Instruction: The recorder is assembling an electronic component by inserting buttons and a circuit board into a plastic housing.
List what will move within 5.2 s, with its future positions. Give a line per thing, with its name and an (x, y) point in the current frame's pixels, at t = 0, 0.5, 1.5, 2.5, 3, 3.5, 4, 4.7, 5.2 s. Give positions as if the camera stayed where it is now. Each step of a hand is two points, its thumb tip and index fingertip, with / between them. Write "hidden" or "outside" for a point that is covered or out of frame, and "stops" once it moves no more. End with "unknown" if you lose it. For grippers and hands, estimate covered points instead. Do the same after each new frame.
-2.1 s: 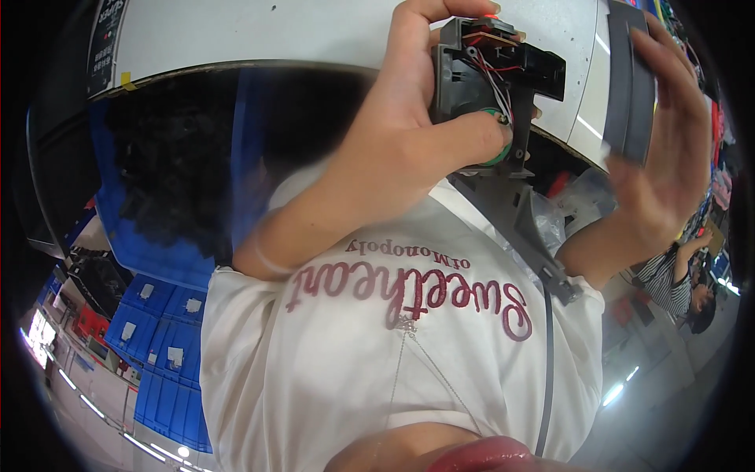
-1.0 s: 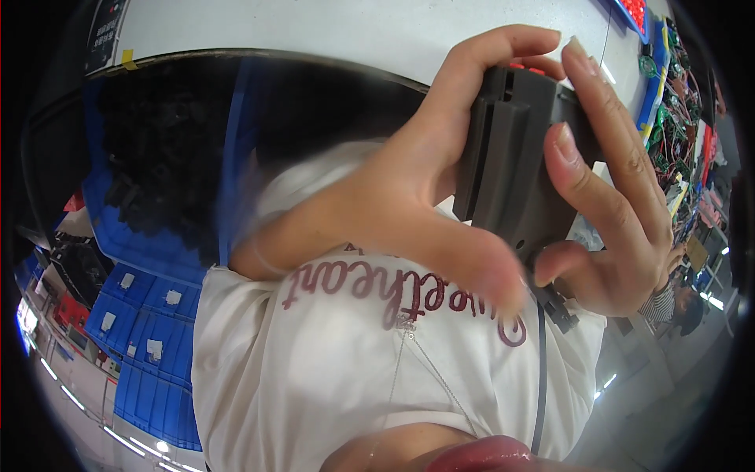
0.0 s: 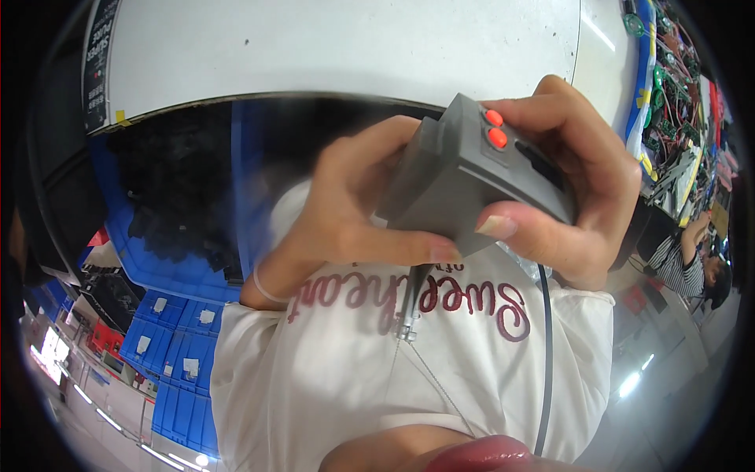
dark grey housing with wiring, red buttons and arm: (442, 177) hidden hidden (42, 222) stops
dark grey housing shell with round opening: hidden hidden hidden hidden (329, 32) outside stops
right hand: (492, 238)/(489, 117) (499, 135)/(471, 55) (453, 86)/(430, 69) (457, 69)/(440, 58) (481, 68)/(461, 52) unknown

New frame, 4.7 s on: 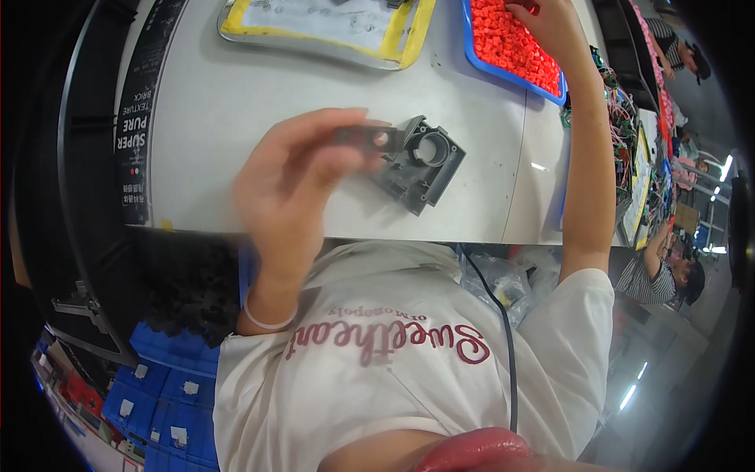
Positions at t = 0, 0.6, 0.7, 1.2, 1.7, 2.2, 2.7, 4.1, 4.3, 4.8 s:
small grey two-hole button holder: (366, 139) (393, 142) (396, 151) (395, 174) (403, 171) (406, 168) (403, 169) (384, 157) (374, 173) (395, 189)
small red button: hidden (471, 106) (412, 151) (404, 173) (413, 170) (415, 168) (412, 169) hidden hidden hidden
small red button: hidden hidden hidden hidden hidden hidden hidden (386, 158) (379, 180) hidden
left hand: (348, 145)/(343, 107) (373, 155)/(365, 117) (388, 167)/(373, 127) (378, 183)/(374, 153) (396, 184)/(381, 144) (390, 174)/(391, 151) (388, 175)/(389, 152) (382, 169)/(374, 131) (376, 181)/(365, 141) (395, 203)/(387, 161)
right hand: (520, 8)/(517, 1) (483, 82)/(501, 63) (435, 159)/(449, 146) (463, 158)/(440, 97) (504, 1)/outside (506, 3)/outside (502, 2)/outside (428, 134)/(428, 117) (398, 175)/(393, 163) (405, 178)/(415, 142)

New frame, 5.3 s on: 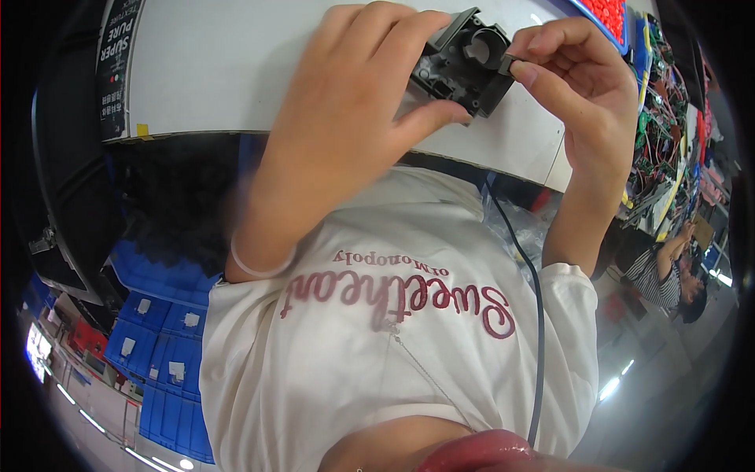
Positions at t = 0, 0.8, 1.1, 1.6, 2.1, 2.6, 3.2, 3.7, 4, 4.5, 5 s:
dark grey housing shell with round opening: (462, 65) (442, 90) (439, 106) (417, 82) (453, 203) (487, 236) (512, 233) (451, 179) (469, 206) (538, 207) (428, 172)
small grey two-hole button holder: (511, 65) (504, 154) (529, 160) (501, 166) (474, 152) hidden hidden (479, 160) (489, 164) (507, 171) (455, 149)
small red button: hidden (521, 154) (545, 164) hidden hidden hidden hidden hidden hidden hidden hidden
small red button: hidden (503, 159) (528, 159) (503, 167) (479, 153) hidden hidden (477, 159) (488, 163) (507, 170) (456, 149)
left hand: (452, 108)/(446, 18) (442, 91)/(426, 63) (443, 113)/(437, 38) (421, 86)/(393, 9) (517, 253)/(474, 69) (405, 313)/(501, 102) (345, 321)/(539, 161) (419, 183)/(494, 121) (513, 172)/(556, 103) (412, 312)/(522, 134) (325, 209)/(392, 38)
right hand: (527, 74)/(539, 48) (514, 172)/(527, 139) (533, 176)/(550, 154) (503, 179)/(533, 168) (486, 164)/(498, 152) (471, 165)/(483, 151) (474, 190)/(487, 167) (477, 172)/(490, 147) (481, 187)/(506, 165) (486, 183)/(500, 176) (695, 155)/(700, 145)

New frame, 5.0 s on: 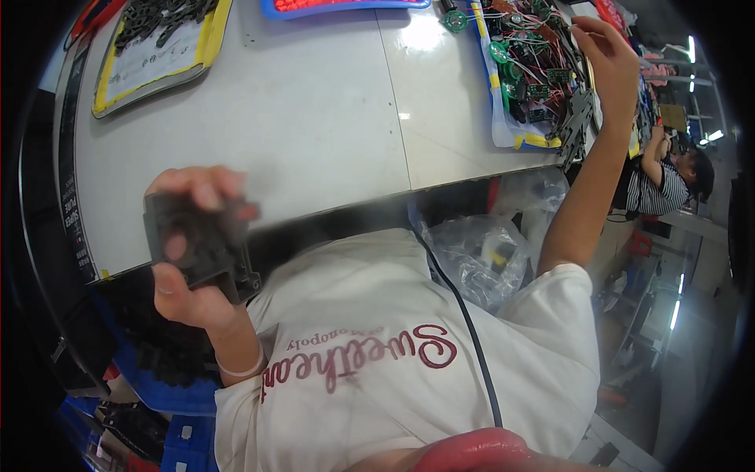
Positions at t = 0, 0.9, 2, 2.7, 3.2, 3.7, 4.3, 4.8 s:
dark grey housing shell with round opening: (203, 242) (171, 250) (169, 263) (221, 234) (261, 212) (242, 234) (266, 223) (260, 219)
small grey two-hole button holder: (244, 213) (198, 223) (195, 236) (259, 219) (302, 192) hidden hidden hidden
small red button: hidden hidden hidden (262, 218) (306, 190) hidden hidden hidden
small red button: (244, 213) (201, 223) (196, 236) (254, 221) (294, 194) hidden hidden (277, 200)
brown circuit board wired to a green speaker: hidden (559, 64) hidden hidden (301, 141) (333, 174) (324, 181) (307, 183)
long grey plastic arm with wires: hidden hidden hidden hidden (167, 229) (198, 242) (210, 226) (199, 226)
left hand: (141, 281)/(178, 167) (122, 266)/(151, 191) (124, 280)/(148, 200) (139, 237)/(208, 156) (149, 223)/(228, 148) (197, 254)/(242, 120) (284, 139)/(225, 108) (243, 187)/(208, 96)
right hand: (577, 33)/(575, 19) (593, 64)/(580, 52) outside unknown

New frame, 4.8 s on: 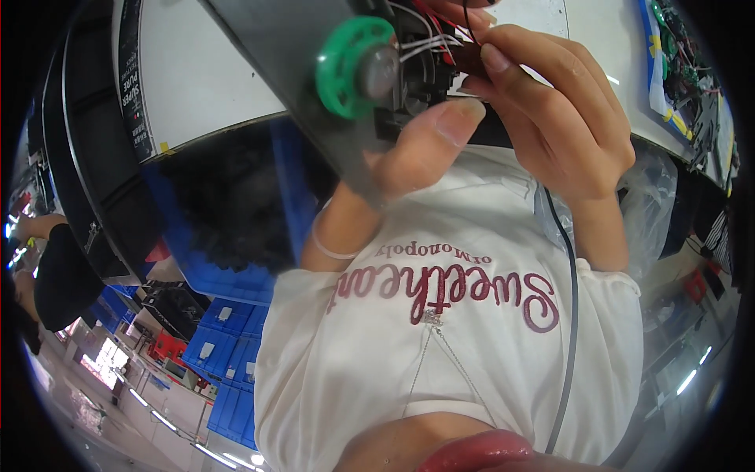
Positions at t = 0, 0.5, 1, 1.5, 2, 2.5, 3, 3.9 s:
dark grey housing shell with round opening: (413, 77) (410, 78) (417, 82) (429, 82) (410, 87) (402, 100) (419, 112) (436, 63)
small grey two-hole button holder: hidden (457, 60) (474, 71) hidden hidden hidden hidden hidden
small red button: (448, 58) (454, 57) (463, 68) hidden hidden hidden hidden hidden
brown circuit board wired to a green speaker: (472, 59) (489, 49) (632, 49) (480, 66) (467, 61) (449, 67) (490, 51) (375, 16)
long grey plastic arm with wires: (301, 83) (243, 76) (323, 63) (216, 92) (223, 117) (218, 132) (237, 185) (535, 127)
left hand: outside (439, 2)/outside (466, 10)/outside (412, 118)/outside (386, 137)/outside (408, 148)/outside (492, 195)/(267, 36) (227, 18)/outside
right hand: (476, 67)/(500, 53) (475, 71)/(510, 43) (492, 82)/(530, 57) (499, 79)/(518, 63) (488, 94)/(513, 44) (494, 54)/(492, 23) (506, 25)/outside (477, 179)/(452, 138)

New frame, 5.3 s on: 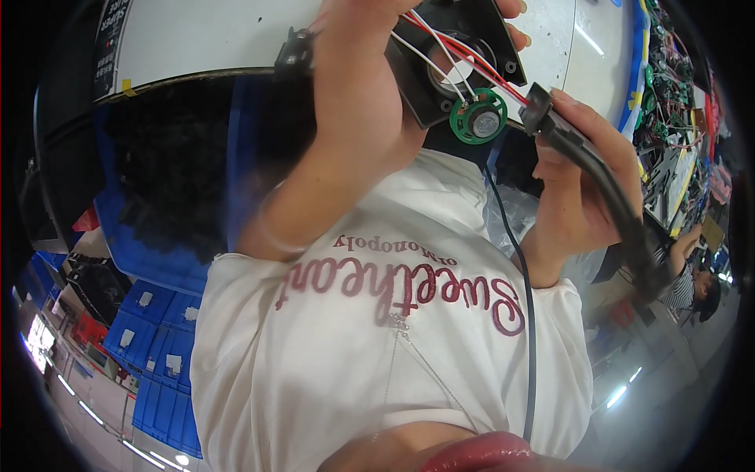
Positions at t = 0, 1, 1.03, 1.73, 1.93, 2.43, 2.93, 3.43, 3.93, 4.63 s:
dark grey housing shell with round opening: (454, 59) hidden hidden hidden hidden (469, 80) (464, 84) (462, 78) (459, 72) (459, 90)
brown circuit board wired to a green speaker: (407, 18) hidden hidden (459, 64) (461, 65) (453, 45) (462, 40) (456, 34) (461, 24) (477, 46)
long grey plastic arm with wires: (596, 177) (549, 174) (548, 177) (552, 198) (553, 205) (556, 223) (526, 197) (533, 186) (529, 179) (531, 197)
right hand: (546, 124)/(567, 92) (482, 143)/(501, 127) (482, 142)/(500, 126) (462, 86)/(462, 40) (497, 84)/(506, 41) (600, 103)/(612, 80) (481, 36)/(525, 29) (471, 92)/(503, 40) (465, 98)/(496, 62) (482, 90)/(513, 61)

